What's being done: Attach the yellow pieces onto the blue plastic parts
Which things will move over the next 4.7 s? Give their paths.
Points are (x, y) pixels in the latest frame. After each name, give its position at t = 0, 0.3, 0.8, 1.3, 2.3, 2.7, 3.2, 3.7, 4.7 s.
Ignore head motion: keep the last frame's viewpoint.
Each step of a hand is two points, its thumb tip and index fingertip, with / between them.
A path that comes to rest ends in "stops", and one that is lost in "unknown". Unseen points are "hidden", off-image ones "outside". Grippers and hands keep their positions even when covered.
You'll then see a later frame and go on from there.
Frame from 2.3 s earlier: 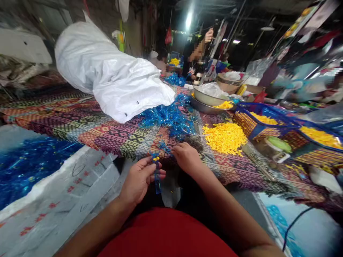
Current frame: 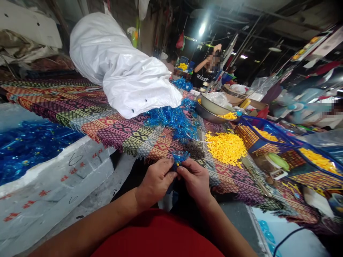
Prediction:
blue plastic part with yellow piece: (176, 166) (176, 166) (176, 170) (177, 167) (164, 158) (163, 153) (182, 175) (165, 182) (173, 173)
left hand: (176, 172)/(182, 167) (179, 172)/(184, 167) (176, 168)/(178, 156) (173, 173)/(174, 178) (172, 162)/(173, 158) (174, 158)/(173, 156) (183, 184)/(184, 172) (172, 190)/(175, 188) (168, 179)/(173, 175)
right hand: (178, 169)/(179, 168) (178, 169)/(181, 167) (177, 165)/(177, 168) (179, 162)/(177, 162) (165, 175)/(169, 181) (165, 174)/(163, 182) (177, 198)/(180, 160) (176, 181)/(172, 161) (175, 179)/(175, 163)

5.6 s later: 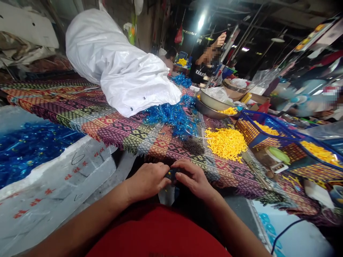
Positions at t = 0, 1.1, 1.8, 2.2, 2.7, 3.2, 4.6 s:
left hand: (167, 179)/(167, 173) (165, 171)/(164, 173) (136, 124)/(136, 124) (159, 122)/(157, 118) (159, 116)/(157, 118) (161, 121)/(163, 121) (148, 128)/(150, 124)
right hand: (179, 174)/(174, 167) (171, 173)/(169, 163) (185, 154)/(183, 155) (187, 152)/(184, 155) (187, 150)/(184, 156) (187, 149)/(185, 155) (184, 127)/(182, 128)

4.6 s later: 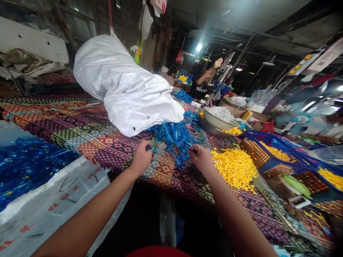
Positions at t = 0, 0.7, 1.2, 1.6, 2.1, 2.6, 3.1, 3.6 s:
translucent blue plastic part: (152, 148) (150, 148) (148, 148) (143, 144) (146, 145) (149, 144) (149, 147) (144, 148)
left hand: (151, 151)/(154, 147) (150, 152)/(152, 146) (150, 152)/(151, 145) (143, 147)/(143, 141) (144, 146)/(144, 141) (145, 144)/(145, 142) (144, 141)/(147, 145) (140, 140)/(145, 144)
right hand: (190, 151)/(188, 151) (172, 143)/(170, 143) (167, 145)/(165, 145) (155, 135)/(152, 133) (156, 144)/(151, 142) (152, 143)/(151, 139) (154, 150)/(146, 140) (144, 153)/(139, 141)

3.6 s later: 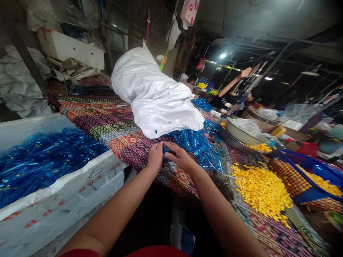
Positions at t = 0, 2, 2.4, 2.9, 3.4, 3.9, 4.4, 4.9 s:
translucent blue plastic part: hidden hidden hidden (192, 158) (176, 150) (185, 155) (173, 152) (174, 156)
left hand: (162, 142)/(166, 147) (175, 151)/(174, 152) (177, 155)/(177, 154) (188, 166)/(190, 165) (175, 156)/(177, 149) (187, 161)/(188, 156) (172, 156)/(168, 148) (157, 141)/(157, 139)

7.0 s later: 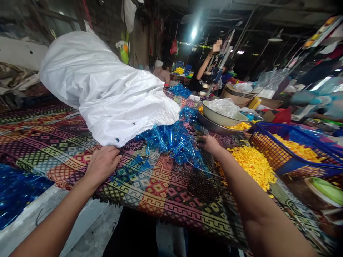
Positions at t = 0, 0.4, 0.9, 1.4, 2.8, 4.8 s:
right hand: (199, 144)/(198, 138) (187, 156)/(185, 149) (182, 167)/(177, 156) (190, 159)/(188, 152) (194, 160)/(191, 158) (303, 213)/(299, 196)

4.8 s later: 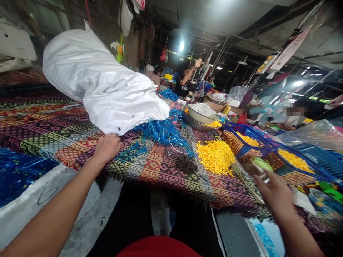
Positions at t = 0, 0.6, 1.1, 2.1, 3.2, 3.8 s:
thin white stick: hidden (178, 150) (175, 148) (181, 140) (185, 137) (177, 134)
right hand: (242, 169)/(242, 162) (186, 151)/(186, 144) (176, 148)/(176, 140) (188, 147)/(189, 152) (195, 144)/(193, 149) (189, 144)/(189, 148)

